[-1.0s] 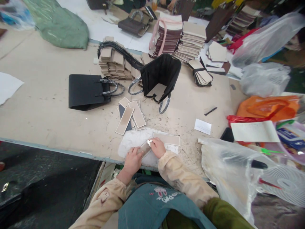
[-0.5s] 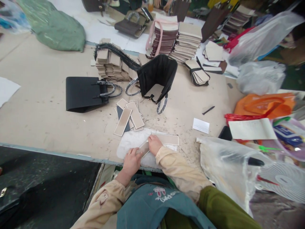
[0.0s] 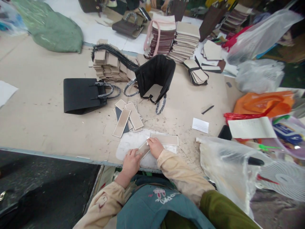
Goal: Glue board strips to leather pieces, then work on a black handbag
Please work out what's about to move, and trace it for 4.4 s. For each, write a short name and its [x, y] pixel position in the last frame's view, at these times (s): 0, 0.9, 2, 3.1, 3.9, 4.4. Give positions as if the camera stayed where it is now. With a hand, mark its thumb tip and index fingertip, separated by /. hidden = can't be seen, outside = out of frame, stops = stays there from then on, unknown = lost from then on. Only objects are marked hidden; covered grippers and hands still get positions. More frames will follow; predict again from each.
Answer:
beige rectangular board strip: [142, 150] [145, 149] [142, 154] [149, 151] [162, 139] [153, 130]
small white cloth wad: [148, 140] [152, 147] [192, 160] hidden hidden hidden
left hand: [139, 159]/[143, 155] [138, 158]/[139, 150] [145, 161]/[142, 152] [144, 155]/[145, 150] [117, 125]/[117, 127] [123, 128]/[118, 122]
right hand: [150, 144]/[145, 142] [154, 150]/[150, 149] [192, 161]/[190, 159] [162, 143]/[163, 147] [168, 145]/[168, 137] [156, 130]/[157, 135]

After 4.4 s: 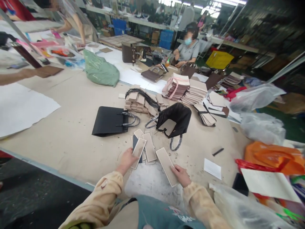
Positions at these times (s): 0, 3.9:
bunch of beige and dark strips: [148, 148] [224, 123]
left hand: [138, 157]/[134, 151] [177, 163]/[178, 161]
right hand: [171, 167]/[171, 173] [230, 118]/[228, 116]

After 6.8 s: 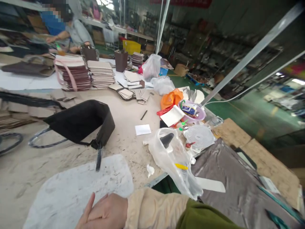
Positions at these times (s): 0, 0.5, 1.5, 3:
translucent white plastic bag with contents: [173, 159] [173, 159] [178, 157] [223, 223]
right hand: outside [150, 226]/[143, 211] [182, 154]/[186, 135] [280, 227]/[271, 216]

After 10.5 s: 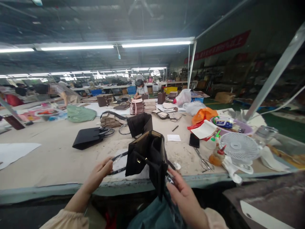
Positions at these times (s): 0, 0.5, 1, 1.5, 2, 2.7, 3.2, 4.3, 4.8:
black handbag with gold clasp: [148, 159] [143, 162] [144, 160] [145, 161] [145, 152] [143, 162] [142, 161] [148, 165] [148, 166]
left hand: [115, 163]/[118, 160] [123, 158]/[123, 152] [114, 153]/[127, 149] [122, 157]/[129, 148] [108, 152]/[130, 148] [104, 154]/[130, 149] [124, 153]/[128, 152] [135, 156]/[133, 152] [134, 154]/[132, 153]
right hand: [169, 183]/[167, 167] [160, 186]/[154, 181] [142, 155]/[138, 150] [135, 157]/[135, 153] [121, 159]/[118, 161] [126, 144]/[133, 151] [168, 194]/[171, 194] [138, 152]/[140, 154] [137, 149]/[139, 150]

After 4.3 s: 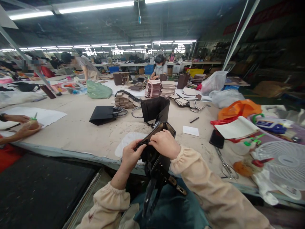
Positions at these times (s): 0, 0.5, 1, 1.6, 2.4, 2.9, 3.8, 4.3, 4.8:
black handbag with gold clasp: [159, 159] [158, 159] [157, 158] [159, 157] [158, 158] [158, 158] [163, 154] stops
left hand: [145, 145]/[144, 141] [144, 143]/[143, 141] [144, 143]/[143, 141] [144, 142]/[143, 141] [145, 143]/[144, 141] [148, 143]/[146, 139] [150, 140]/[149, 139] stops
right hand: [149, 142]/[151, 144] [149, 139]/[151, 140] [150, 137]/[152, 139] [153, 134]/[155, 136] [153, 134]/[156, 136] [154, 134]/[155, 135] [161, 129]/[162, 131] stops

